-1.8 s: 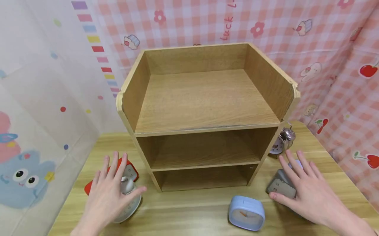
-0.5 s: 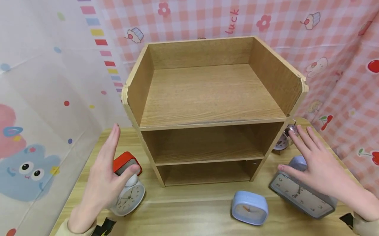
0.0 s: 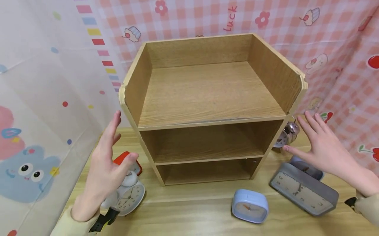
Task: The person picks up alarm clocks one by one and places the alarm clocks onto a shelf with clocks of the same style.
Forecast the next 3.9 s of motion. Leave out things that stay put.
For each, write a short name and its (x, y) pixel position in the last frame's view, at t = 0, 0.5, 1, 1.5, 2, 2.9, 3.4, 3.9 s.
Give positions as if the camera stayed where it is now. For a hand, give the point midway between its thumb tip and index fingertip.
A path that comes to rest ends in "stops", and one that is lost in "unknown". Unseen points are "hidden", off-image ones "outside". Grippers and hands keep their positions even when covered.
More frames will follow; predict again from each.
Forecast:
left hand: (131, 132) (121, 114) (121, 101) (128, 95) stops
right hand: (286, 131) (285, 122) (281, 119) (278, 118) (279, 123) (279, 132) (280, 133) (285, 128)

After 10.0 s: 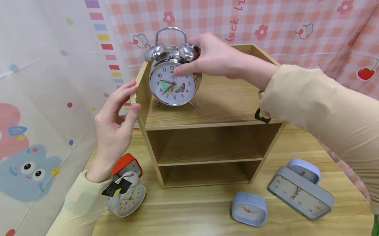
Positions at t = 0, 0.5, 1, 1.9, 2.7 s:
right hand: (178, 71) (176, 70) (175, 71) (175, 70) (187, 46)

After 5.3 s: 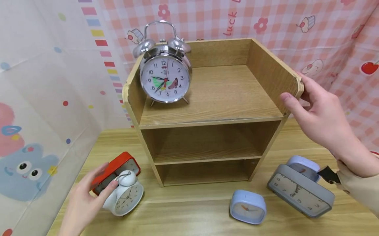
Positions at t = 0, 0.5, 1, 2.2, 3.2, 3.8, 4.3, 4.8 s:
white twin-bell alarm clock: (124, 193) (124, 193) (123, 193) (124, 194) (126, 195) (137, 195) (155, 188) (175, 182)
left hand: (116, 169) (120, 175) (125, 179) (126, 182) (129, 182) (139, 185) (158, 180) (177, 175)
right hand: (278, 87) (275, 98) stops

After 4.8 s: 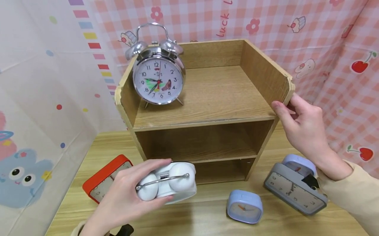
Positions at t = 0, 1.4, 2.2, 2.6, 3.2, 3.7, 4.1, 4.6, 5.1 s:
white twin-bell alarm clock: (169, 184) (213, 125) (234, 84) (242, 79) (240, 80) (235, 77) (234, 76) (235, 76) (238, 74)
left hand: (173, 177) (214, 120) (239, 70) (247, 65) (245, 66) (241, 55) (238, 51) (225, 60) (229, 57)

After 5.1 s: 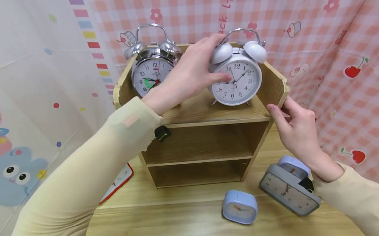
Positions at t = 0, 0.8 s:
left hand: (226, 59) (232, 53)

